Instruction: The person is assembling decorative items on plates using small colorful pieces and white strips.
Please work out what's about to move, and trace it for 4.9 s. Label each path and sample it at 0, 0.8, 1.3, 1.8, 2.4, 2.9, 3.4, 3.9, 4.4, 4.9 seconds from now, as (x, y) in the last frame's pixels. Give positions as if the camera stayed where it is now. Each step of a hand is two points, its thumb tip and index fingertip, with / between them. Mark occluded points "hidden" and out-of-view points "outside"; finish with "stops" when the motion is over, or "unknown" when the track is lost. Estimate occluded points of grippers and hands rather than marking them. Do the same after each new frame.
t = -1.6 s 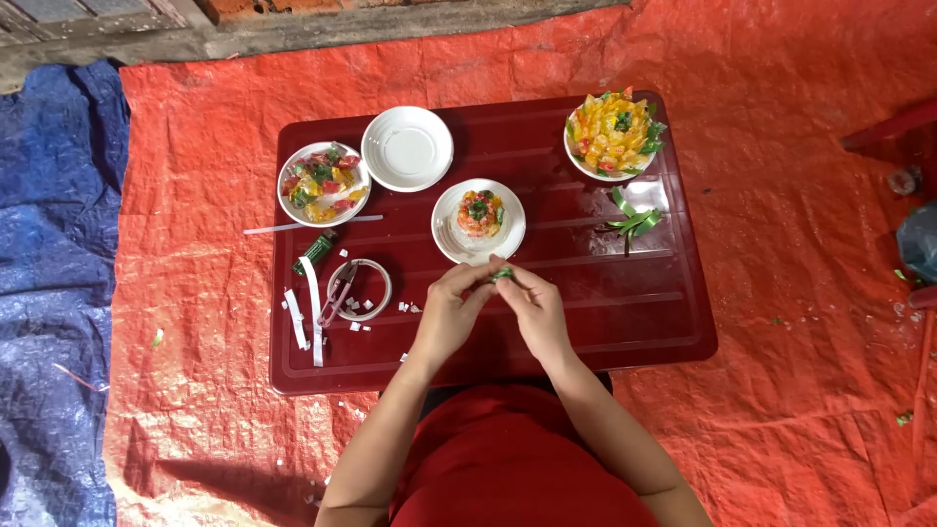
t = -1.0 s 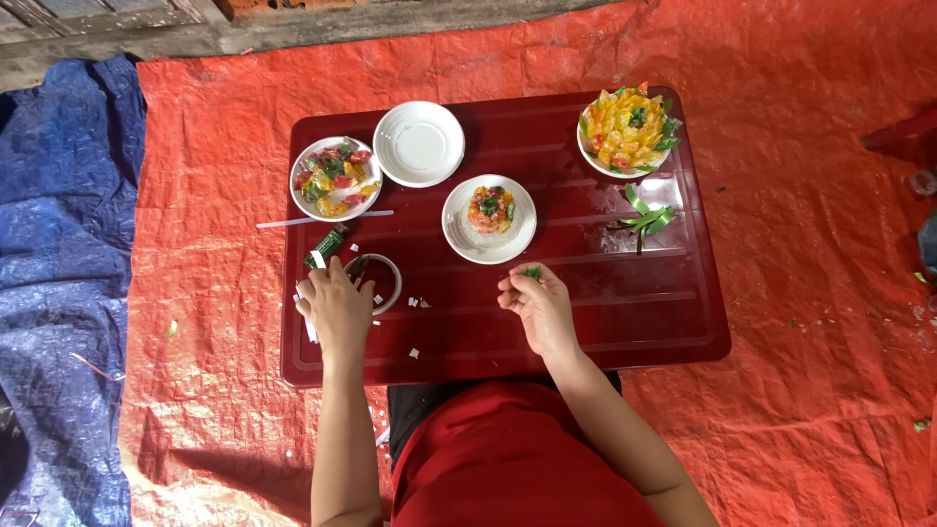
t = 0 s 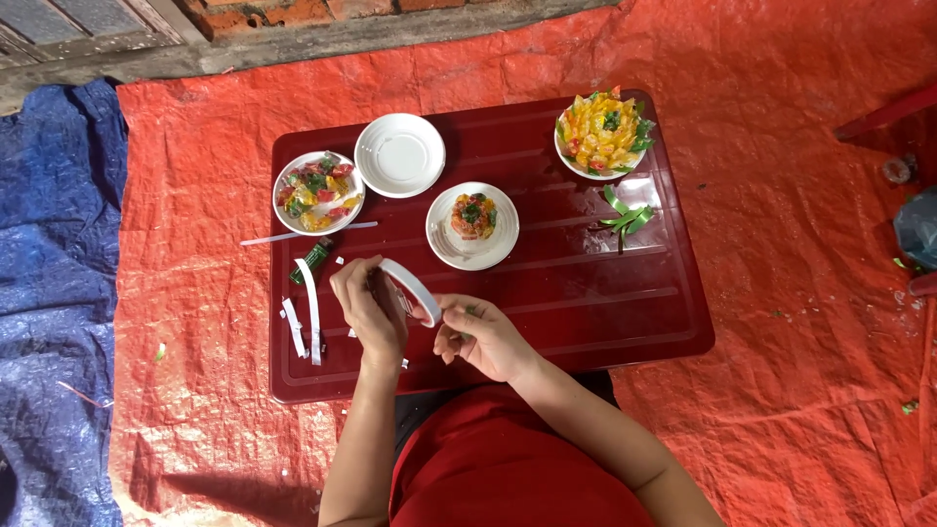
roll of white tape: (406, 291) (427, 296) (440, 286) (441, 289) (433, 297) (423, 305) (423, 307) (422, 305) (421, 305) (431, 296)
green wrapped candy: hidden hidden (506, 307) (508, 310) (503, 318) (500, 324) (498, 326) (499, 327) (498, 327) (502, 317)
left hand: (376, 272)/(378, 257) (392, 287)/(393, 275) (376, 329)/(396, 298) (455, 352)/(483, 366) (457, 354)/(475, 376) (460, 354)/(471, 383) (461, 357)/(471, 386) (461, 355)/(469, 386) (461, 354)/(461, 388) (404, 340)/(382, 295)
right hand: (442, 312)/(427, 301) (463, 314)/(452, 299) (474, 315)/(468, 297) (484, 326)/(478, 309) (476, 332)/(468, 318) (471, 339)/(462, 327) (471, 343)/(460, 331) (468, 342)/(459, 330) (467, 342)/(458, 329) (476, 333)/(461, 307)

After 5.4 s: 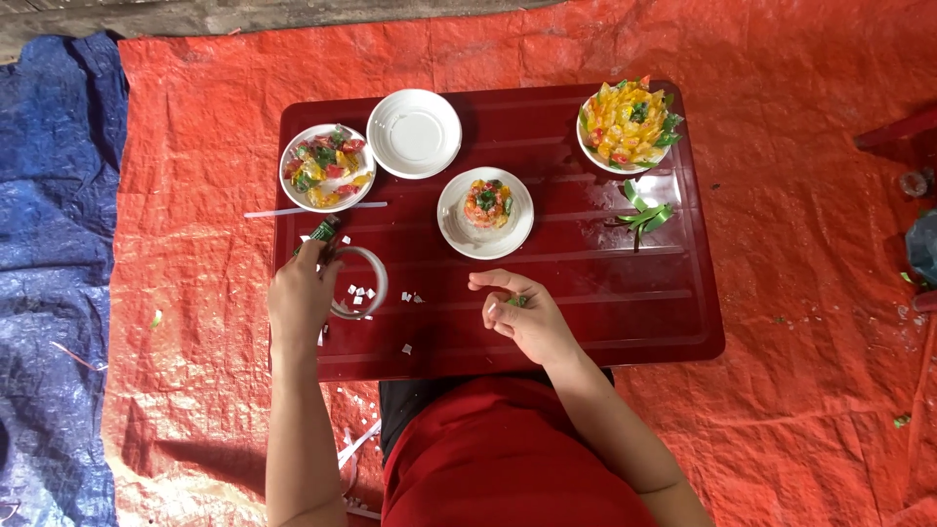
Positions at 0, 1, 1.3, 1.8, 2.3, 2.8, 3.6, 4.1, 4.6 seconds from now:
pink thread snips: (325, 258) (352, 261) (339, 275) stops
green wrapped candy: (517, 300) (527, 301) (520, 317) (515, 338) (511, 340) (514, 272) (505, 278) (497, 294) (498, 294)
left hand: (337, 268)/(326, 254) (361, 275)/(340, 241) (486, 328)/(488, 313) (494, 367)/(494, 358) (495, 370)/(490, 367) (455, 288)/(453, 290) (475, 300)/(473, 301) (490, 318)/(485, 319) (485, 316)/(480, 317)
right hand: (487, 312)/(475, 279) (495, 311)/(491, 281) (486, 334)/(479, 287) (487, 370)/(466, 320) (484, 372)/(466, 328) (519, 280)/(505, 250) (510, 285)/(500, 260) (499, 302)/(490, 283) (498, 300)/(493, 279)

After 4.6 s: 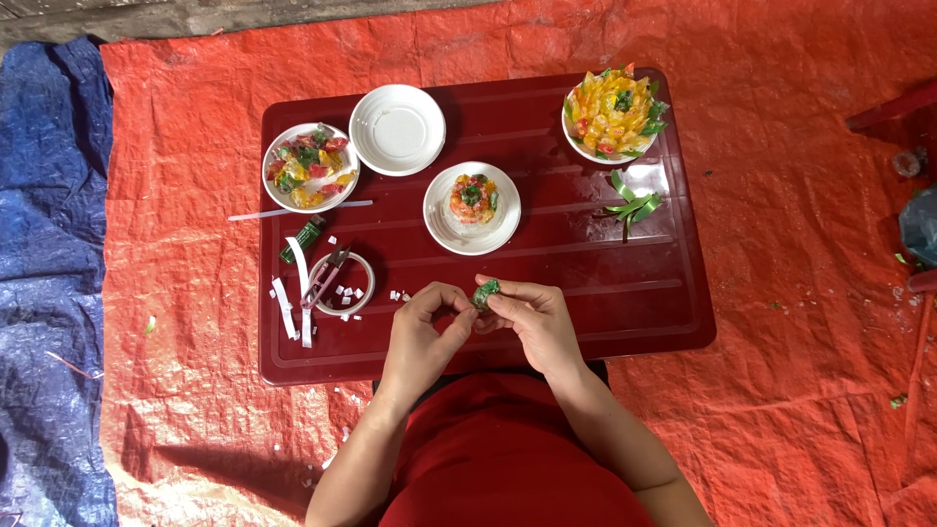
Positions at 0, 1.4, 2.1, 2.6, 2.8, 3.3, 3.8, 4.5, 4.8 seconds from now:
left hand: (474, 314)/(468, 315) (472, 307)/(448, 302) (477, 313)/(461, 282) (467, 302)/(462, 278) (462, 301)/(464, 294) (467, 301)/(471, 302) (461, 307)/(462, 312) (461, 310)/(465, 310) (466, 316)/(468, 319)
right hand: (486, 298)/(481, 277) (473, 314)/(475, 296) (486, 300)/(484, 303) (486, 297)/(484, 302) (497, 288)/(495, 289) (490, 293)/(492, 302) (479, 301)/(481, 306) stops

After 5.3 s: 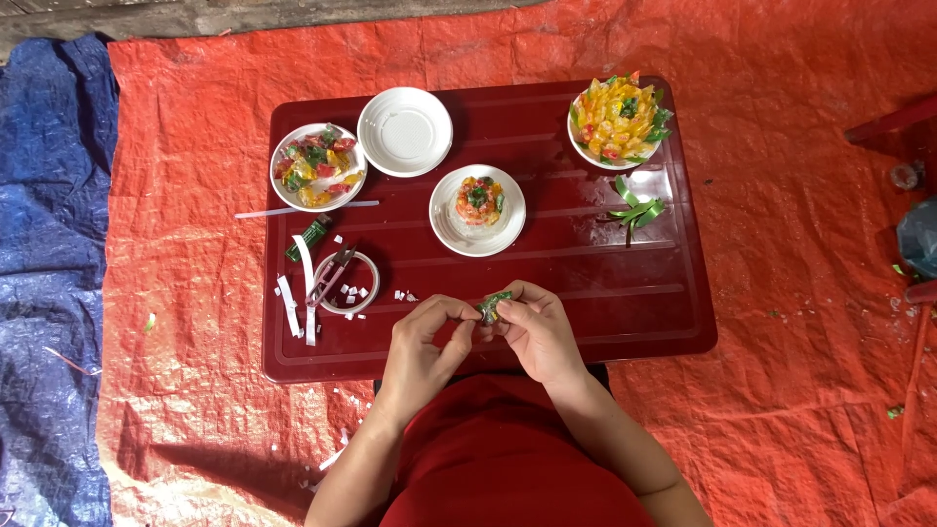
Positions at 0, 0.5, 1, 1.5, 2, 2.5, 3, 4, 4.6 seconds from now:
right hand: (495, 304)/(498, 307) (490, 312)/(495, 316) (498, 303)/(503, 309) (492, 303)/(494, 312) (490, 307)/(487, 313) (494, 308)/(493, 314) (490, 312)/(491, 316) (492, 311)/(490, 312) (479, 321)/(478, 315)

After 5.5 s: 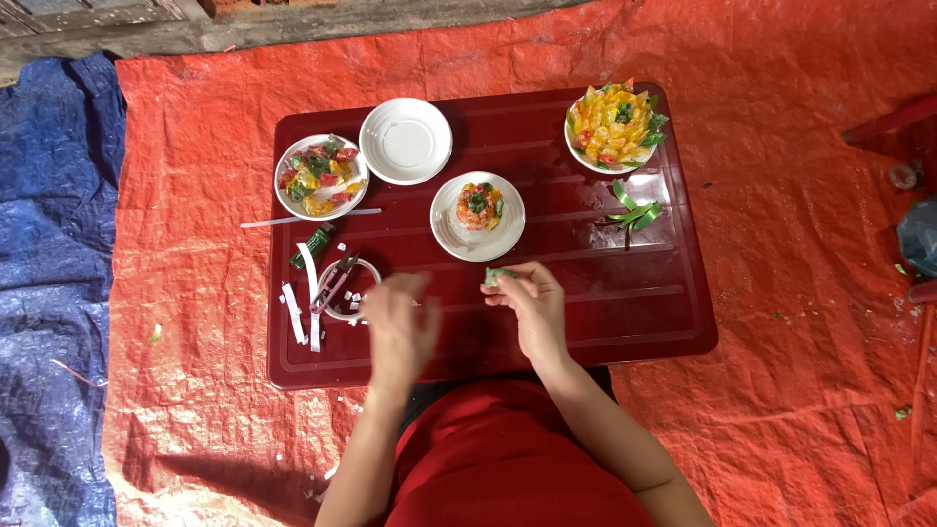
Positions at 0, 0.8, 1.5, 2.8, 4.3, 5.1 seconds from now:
green wrapped candy: (499, 275) (466, 247) (479, 234) stops
left hand: (426, 301)/(425, 278) (462, 254)/(464, 243) (473, 237)/(473, 232) (477, 232)/(473, 229) (463, 243)/(460, 193) (486, 235)/(462, 196)
right hand: (499, 279)/(501, 270) (513, 241)/(528, 182) (502, 235)/(494, 163) (488, 234)/(487, 179) (478, 238)/(484, 184) (488, 236)/(485, 184)

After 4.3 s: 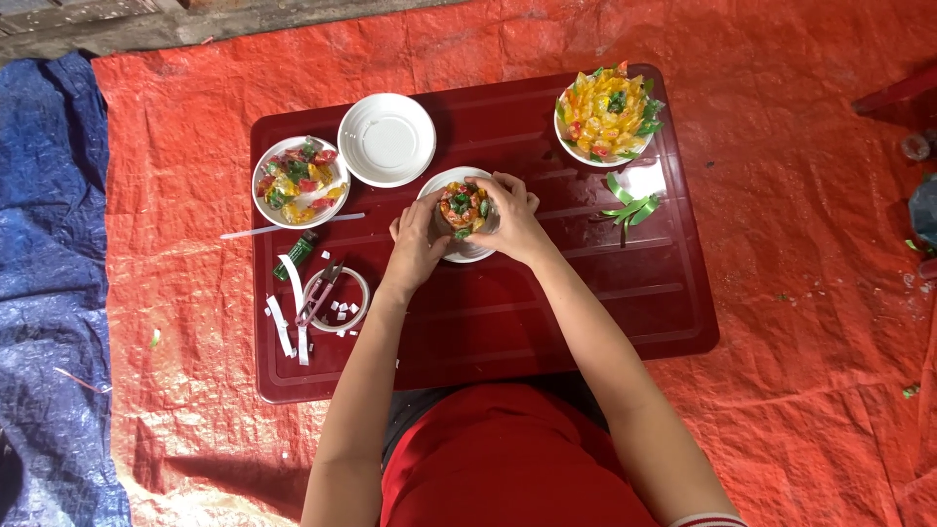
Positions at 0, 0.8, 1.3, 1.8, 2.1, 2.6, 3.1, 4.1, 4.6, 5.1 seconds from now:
green wrapped candy: (463, 233) (464, 228) (463, 228) (464, 229) (465, 233) (469, 231) (469, 232) (468, 228) (482, 223) (480, 222)
left hand: (450, 244)/(444, 193) (471, 236)/(445, 195) (470, 239)/(444, 193) (472, 242)/(442, 190) (472, 243)/(438, 188) (470, 241)/(433, 185) (432, 244)/(397, 204) (352, 337)/(350, 339) (347, 328)/(346, 313) (409, 256)/(422, 207)
right hand: (464, 239)/(468, 182) (475, 237)/(469, 183) (465, 238)/(471, 179) (465, 244)/(472, 175) (467, 244)/(473, 180) (464, 247)/(472, 180) (472, 243)/(475, 161) (449, 245)/(497, 156) (466, 238)/(502, 156) (481, 242)/(507, 156)

